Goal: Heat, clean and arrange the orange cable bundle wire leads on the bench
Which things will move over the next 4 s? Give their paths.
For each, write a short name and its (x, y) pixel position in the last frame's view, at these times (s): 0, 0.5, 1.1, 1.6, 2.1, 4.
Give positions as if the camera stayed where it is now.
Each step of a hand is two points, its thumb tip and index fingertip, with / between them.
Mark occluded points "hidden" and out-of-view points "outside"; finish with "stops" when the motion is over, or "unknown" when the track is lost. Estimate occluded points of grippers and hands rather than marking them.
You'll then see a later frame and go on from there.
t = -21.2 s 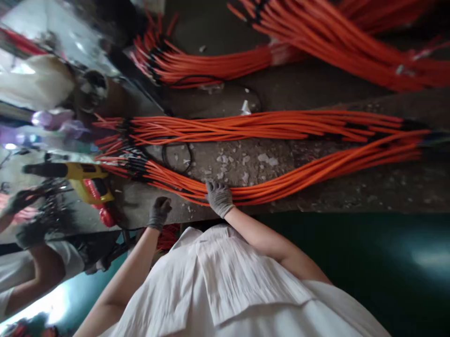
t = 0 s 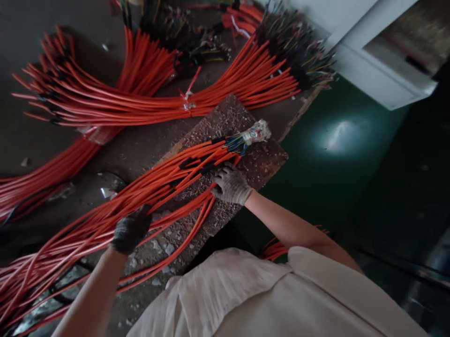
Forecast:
orange cable bundle with taped wire leads: (134, 208) (140, 207) (137, 212) (134, 224) (138, 228) (143, 253)
right hand: (212, 187)/(212, 182) (210, 184)/(206, 181) (172, 182)/(171, 181) (204, 176)/(199, 173) (172, 189)/(171, 186) (198, 193)/(200, 192)

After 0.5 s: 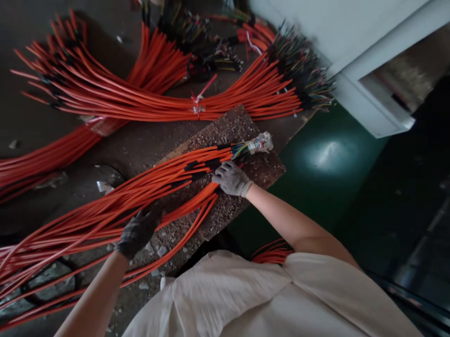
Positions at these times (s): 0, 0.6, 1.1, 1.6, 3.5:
orange cable bundle with taped wire leads: (137, 204) (133, 209) (128, 222) (131, 225) (134, 253)
left hand: (154, 219)/(158, 214) (151, 198)/(149, 184) (160, 243)/(163, 229) (145, 205)/(146, 194) (160, 230)/(161, 222)
right hand: (210, 187)/(206, 183) (173, 182)/(171, 180) (206, 178)/(201, 175) (172, 188)/(170, 185) (198, 195)/(199, 194)

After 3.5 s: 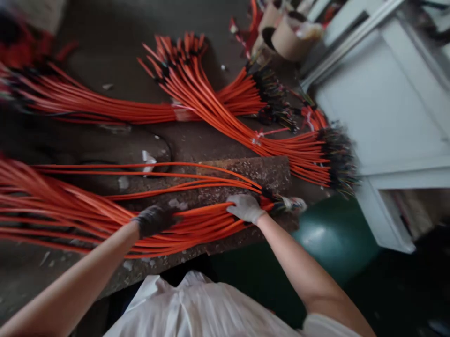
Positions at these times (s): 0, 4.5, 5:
orange cable bundle with taped wire leads: (144, 225) hidden (197, 246)
right hand: (225, 205)/(223, 204) (98, 211)/(96, 220) (246, 247)/(251, 242)

